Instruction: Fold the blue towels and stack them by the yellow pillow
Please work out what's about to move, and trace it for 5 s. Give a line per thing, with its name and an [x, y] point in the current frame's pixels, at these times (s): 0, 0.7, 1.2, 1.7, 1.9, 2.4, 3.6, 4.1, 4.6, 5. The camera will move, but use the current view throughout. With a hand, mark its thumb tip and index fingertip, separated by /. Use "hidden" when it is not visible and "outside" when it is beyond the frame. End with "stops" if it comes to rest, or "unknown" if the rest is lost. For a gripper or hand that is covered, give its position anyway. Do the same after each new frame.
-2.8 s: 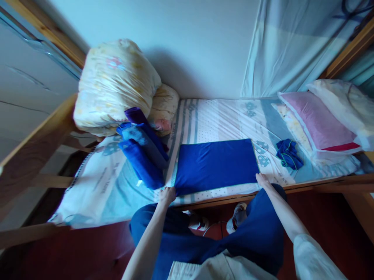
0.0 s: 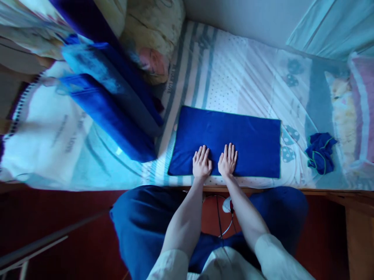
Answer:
left hand: [208, 159]/[208, 148] [232, 151]/[235, 143] [184, 149]/[190, 143] [222, 149]/[227, 140] [236, 141]/[243, 133] [182, 123]/[185, 115] [215, 152]/[215, 141] stops
right hand: [221, 154]/[224, 144] [224, 154]/[224, 144] [222, 154]/[225, 143] [222, 155]/[224, 145] [220, 156]/[222, 149] [222, 155]/[224, 144] [221, 155]/[223, 144] [211, 153]/[208, 143] [266, 145]/[269, 137] [217, 142]/[215, 132]

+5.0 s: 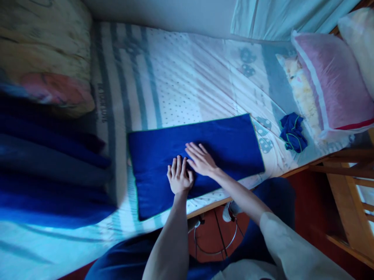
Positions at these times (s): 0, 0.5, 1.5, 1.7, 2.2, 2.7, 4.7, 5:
blue towel with green trim: [198, 160] [198, 160] [198, 160] [198, 160] [198, 160] [212, 159] hidden hidden
left hand: [189, 169]/[185, 157] [188, 169]/[185, 156] [190, 169]/[186, 156] [189, 170]/[185, 156] [189, 170]/[185, 157] [206, 131]/[207, 124] unknown
right hand: [189, 159]/[183, 148] [236, 129]/[237, 119] [235, 146]/[234, 138] [223, 186]/[220, 187] [211, 186]/[213, 193] [215, 184]/[215, 195] outside outside

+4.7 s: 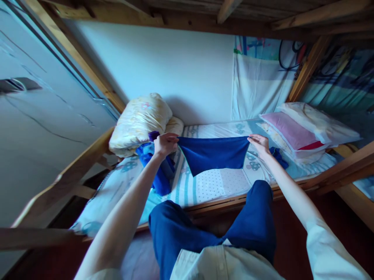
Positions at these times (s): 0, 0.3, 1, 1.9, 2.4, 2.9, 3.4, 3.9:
blue towel with green trim: [214, 153] [216, 155] [213, 171] [214, 173] [213, 176] [212, 179] stops
right hand: [246, 137]/[248, 136] [248, 144]/[250, 141] [238, 153]/[239, 150] [237, 185]/[235, 184] [239, 184]/[238, 184] [236, 188]/[236, 187] [233, 177]/[233, 177] [227, 163]/[229, 162]

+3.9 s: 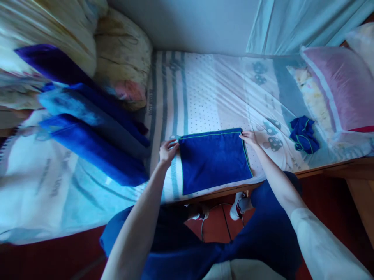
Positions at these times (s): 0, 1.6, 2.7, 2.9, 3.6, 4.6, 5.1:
blue towel with green trim: [214, 160] [213, 156] [213, 151] [213, 151] [212, 159] stops
left hand: [180, 143]/[177, 140] [181, 136]/[179, 133] [180, 179]/[177, 175] [181, 179]/[177, 175] [211, 174]/[207, 164] [183, 135]/[184, 137] [181, 136]/[184, 136]
right hand: [238, 136]/[240, 134] [237, 129]/[239, 127] [246, 167]/[250, 164] [244, 169]/[247, 165] [216, 171]/[215, 161] [236, 131]/[235, 132] [239, 128]/[235, 127]

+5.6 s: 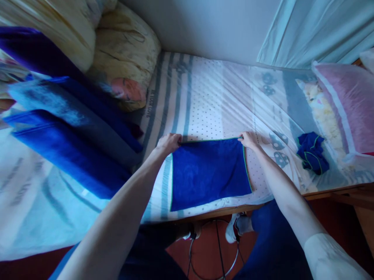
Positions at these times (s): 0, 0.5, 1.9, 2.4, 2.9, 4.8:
blue towel with green trim: [210, 172] [208, 160] [210, 161] [211, 169] [210, 167] [212, 174]
left hand: [178, 143]/[179, 142] [202, 154]/[199, 142] [173, 192]/[171, 187] [171, 193]/[167, 184] [194, 183]/[190, 170] [169, 204]/[173, 202]
right hand: [238, 139]/[237, 137] [217, 154]/[218, 143] unknown

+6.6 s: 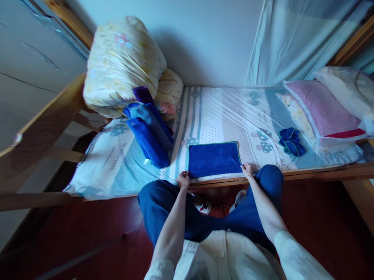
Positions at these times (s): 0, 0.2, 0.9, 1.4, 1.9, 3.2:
left hand: [187, 171]/[188, 173] [188, 171]/[189, 173] [186, 172]/[188, 173] [189, 169]/[188, 168] [196, 177]/[197, 168] [190, 178]/[192, 174]

